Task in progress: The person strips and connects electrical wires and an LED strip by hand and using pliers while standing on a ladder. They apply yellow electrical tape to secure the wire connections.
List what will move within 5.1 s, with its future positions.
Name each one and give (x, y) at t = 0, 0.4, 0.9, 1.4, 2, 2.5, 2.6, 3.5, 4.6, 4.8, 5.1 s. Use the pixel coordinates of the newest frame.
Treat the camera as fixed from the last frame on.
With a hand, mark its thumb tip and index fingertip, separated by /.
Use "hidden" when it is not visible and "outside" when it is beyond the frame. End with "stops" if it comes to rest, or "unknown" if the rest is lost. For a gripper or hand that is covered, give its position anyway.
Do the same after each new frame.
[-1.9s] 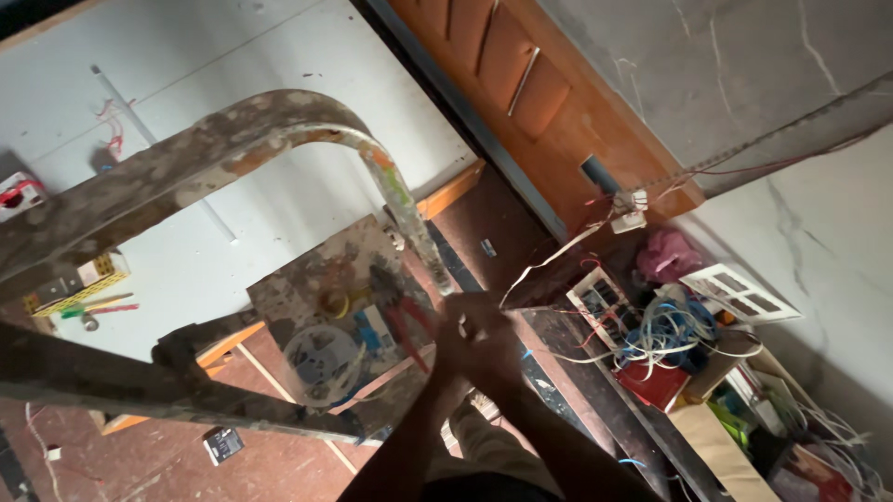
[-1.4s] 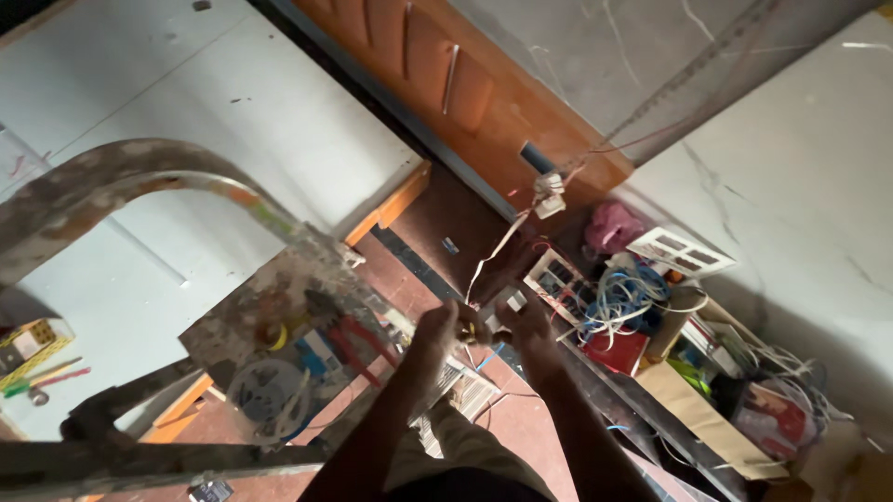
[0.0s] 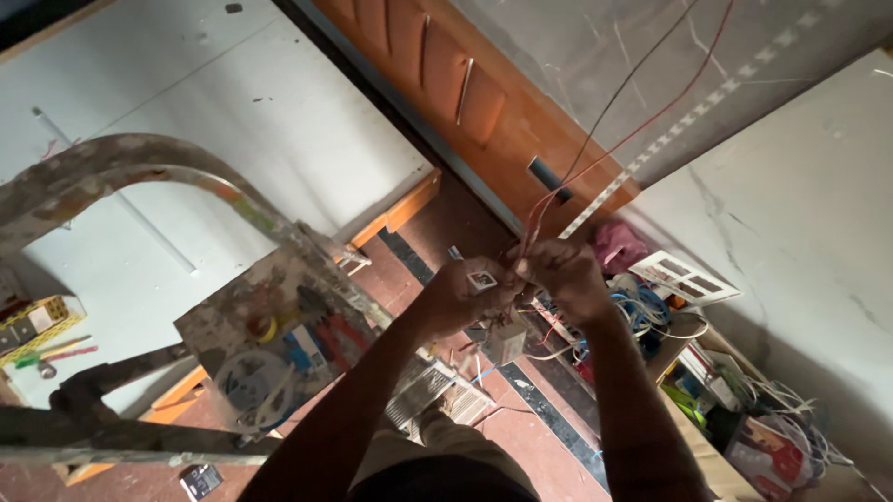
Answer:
red-handled pliers: (329, 321) (329, 321) (329, 321) (329, 321) (329, 321) (329, 321) (329, 321) (316, 311) (499, 445) (515, 400) (504, 391)
white LED strip: (684, 125) (628, 136) (551, 138) (606, 160) (555, 150) (588, 161) (592, 162) (601, 187) (584, 194) (582, 192) (592, 184)
red and black wires with white connector: (530, 251) (487, 267) (472, 295) (493, 299) (529, 298) (493, 297) (480, 291) (496, 288) (485, 300) (489, 302) (494, 294)
small white adapter with leads: (504, 339) (484, 317) (530, 313) (527, 346) (549, 336) (512, 331) (500, 331) hidden (461, 336) hidden hidden
left hand: (513, 292)/(513, 285) (482, 276)/(480, 272) (466, 325)/(457, 307) (482, 327)/(471, 302) (442, 294)/(449, 283) (483, 293)/(471, 310) (486, 298)/(473, 314) (483, 313)/(481, 318) (480, 317)/(474, 330) (481, 321)/(476, 332) (478, 325)/(473, 330)
right hand: (520, 265)/(511, 263) (493, 299)/(487, 256) (545, 293)/(504, 294) (540, 331)/(501, 326) (572, 317)/(548, 298) (486, 341)/(501, 311) (469, 346)/(488, 320) (345, 343)/(345, 314) (498, 452)/(492, 444) (517, 420)/(518, 407) (500, 407)/(499, 381)

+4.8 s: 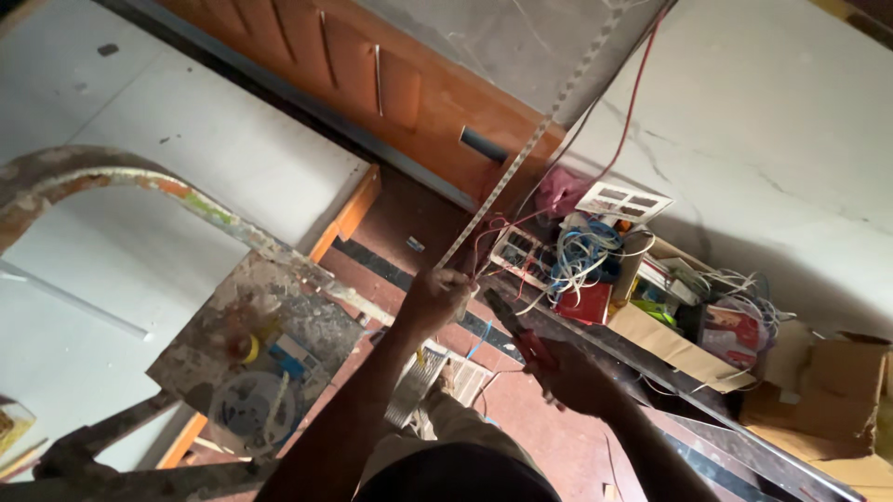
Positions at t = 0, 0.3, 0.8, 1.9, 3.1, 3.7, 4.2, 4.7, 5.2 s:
red-handled pliers: (527, 343) (517, 337) (513, 326) (491, 325) (502, 327) (491, 342) (495, 345) (497, 361) (491, 358)
white LED strip: (533, 139) (539, 130) (525, 124) (544, 134) (609, 150) (534, 147) (561, 152) (544, 152) (524, 152)
red and black wires with white connector: (477, 265) (479, 257) (460, 260) (465, 268) (478, 281) (453, 288) (469, 292) (469, 288) (459, 284)
small white adapter with leads: hidden hidden hidden (446, 321) hidden hidden hidden (450, 345) (453, 354)
left hand: (475, 285)/(473, 296) (473, 289)/(469, 296) (459, 297)/(453, 292) (452, 306)/(451, 305) (471, 353)/(469, 323) (472, 359)/(468, 335) (463, 365)/(472, 330) (453, 363)/(462, 332) (452, 373)/(462, 348)
right hand: (533, 364)/(530, 354) (515, 356)/(507, 335) (522, 354)/(509, 328) (494, 332)/(493, 324) (514, 351)/(506, 337) (511, 359)/(505, 342) (513, 351)/(508, 345) (496, 370)/(498, 388) (504, 364)/(494, 357)

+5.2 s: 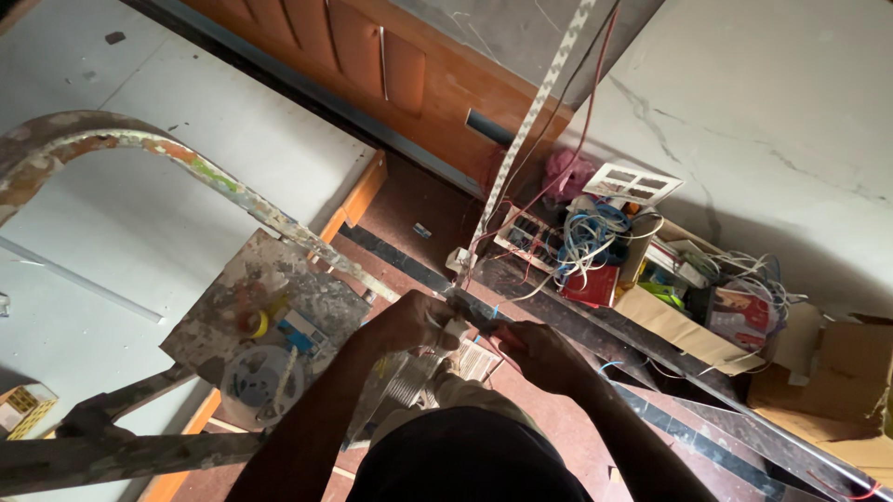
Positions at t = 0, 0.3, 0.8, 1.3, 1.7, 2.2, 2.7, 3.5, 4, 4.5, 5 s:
red-handled pliers: (491, 330) (487, 334) (485, 318) (484, 331) (483, 336) (487, 344) (488, 329) (498, 291) (511, 298) (492, 292) (479, 300)
white LED strip: (526, 128) (531, 124) (531, 125) (522, 129) (524, 134) (542, 132) (506, 122) (507, 126) (505, 118) stops
red and black wires with white connector: (460, 261) (463, 261) (461, 259) (460, 265) (476, 268) (467, 262) (464, 253) (511, 105) (519, 61) (492, 177) (476, 222)
small white adapter with leads: (455, 329) (454, 334) (451, 328) (448, 341) (447, 338) (450, 336) (453, 327) (453, 288) (488, 290) (467, 287) hidden
left hand: (453, 347)/(463, 324) (453, 354)/(464, 332) (457, 347)/(464, 326) (450, 357)/(461, 295) (446, 357)/(457, 292) (454, 345)/(468, 321) (451, 336)/(467, 311) (456, 307)/(455, 273) (409, 265)/(403, 255) (390, 252)/(391, 252) (434, 255)/(432, 250)
right hand: (504, 339)/(495, 332) (492, 355)/(488, 349) (495, 336)/(490, 315) (496, 351)/(483, 331) (490, 357)/(488, 350) (490, 355)/(488, 354) (484, 348)/(499, 355) (457, 317)/(470, 305) (491, 304)/(493, 302) (460, 299)/(470, 304) (462, 313)/(471, 315)

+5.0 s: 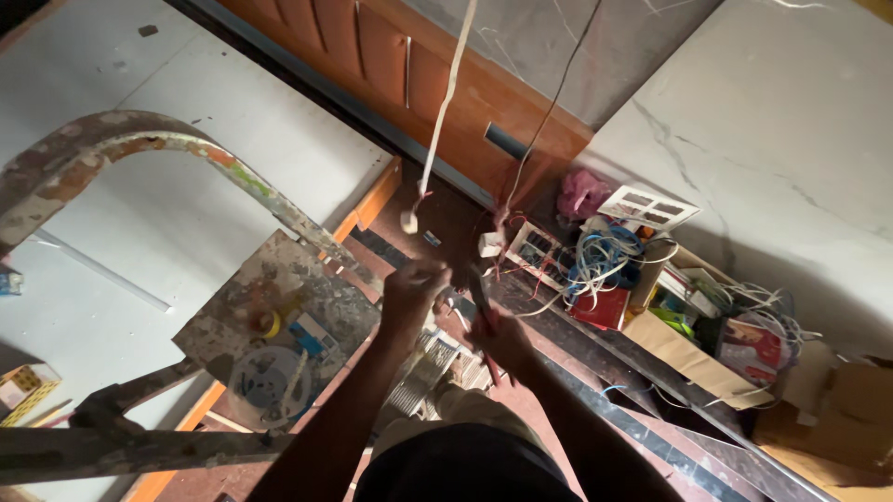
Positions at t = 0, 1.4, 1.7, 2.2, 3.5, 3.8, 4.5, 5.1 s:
red-handled pliers: (488, 319) (577, 300) (579, 291) (578, 296) (543, 317) (542, 312) (523, 286) (578, 275)
red and black wires with white connector: (491, 243) (520, 271) (531, 267) (501, 253) (484, 253) (487, 245) (483, 222) (465, 195)
left hand: (448, 273)/(445, 267) (523, 260)/(517, 275) (527, 301)/(523, 284) (513, 314)/(526, 298) (510, 299)/(509, 299) (510, 288)/(505, 291) (516, 264)/(499, 263) (505, 257)/(490, 256)
right hand: (470, 332)/(479, 334) (543, 301)/(547, 303) (545, 294)/(550, 297) (545, 309)/(552, 309) (548, 331)/(546, 328) (545, 320)/(545, 323) (518, 292)/(514, 297) (564, 288)/(559, 288)

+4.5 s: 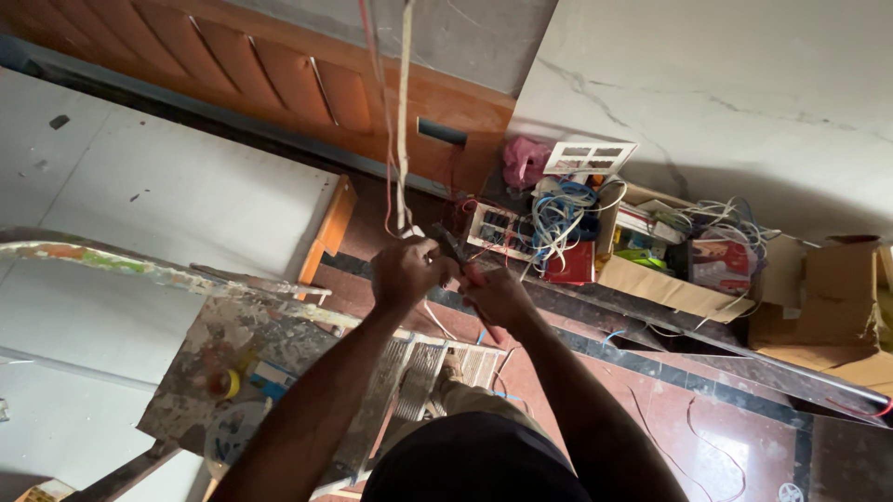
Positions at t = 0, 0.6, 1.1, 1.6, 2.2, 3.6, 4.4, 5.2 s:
red-handled pliers: (469, 279) (516, 255) (483, 282) (470, 266) (477, 245) (458, 271) (480, 263) (290, 352)
red and black wires with white connector: (405, 230) (378, 209) (400, 219) (405, 216) (395, 211) (396, 219) (361, 223) (346, 237)
left hand: (449, 262)/(433, 266) (435, 259)/(422, 262) (440, 251)/(445, 250) (446, 252)/(446, 258) (438, 245)/(441, 243) (432, 256)/(432, 255) (415, 265)/(391, 277) (403, 263)/(397, 250)
right hand: (465, 286)/(464, 292) (505, 271)/(502, 272) (473, 297)/(466, 299) (472, 289)/(480, 256) (441, 259)/(449, 259) (462, 287)/(465, 281) (478, 278)/(470, 290) (310, 371)/(302, 343)

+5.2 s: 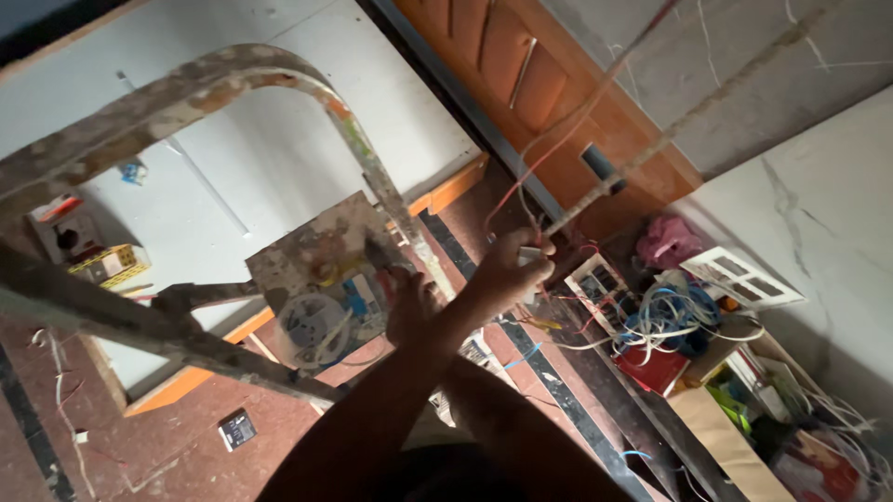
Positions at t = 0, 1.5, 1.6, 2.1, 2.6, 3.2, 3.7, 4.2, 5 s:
red-handled pliers: (388, 275) (558, 303) (575, 312) (614, 318) (619, 309) (623, 298) (618, 306) (568, 339) (567, 327)
red and black wires with white connector: (513, 216) (501, 261) (508, 269) (568, 199) (616, 208) (690, 187) (569, 255) (584, 198) (677, 168)
left hand: (549, 269)/(549, 255) (503, 297)/(516, 277) (508, 302)/(520, 283) (553, 314)/(554, 295) (566, 324)/(559, 307) (557, 310)/(556, 298) (548, 303)/(550, 298) (542, 277)/(540, 282) (566, 314)/(547, 297)
right hand: (394, 300)/(401, 274) (519, 302)/(523, 295) (528, 306)/(542, 301) (570, 308)/(592, 302) (573, 297)/(585, 298) (575, 293)/(588, 292) (577, 297)/(579, 300) (557, 343)/(552, 347) (559, 344)/(565, 341)

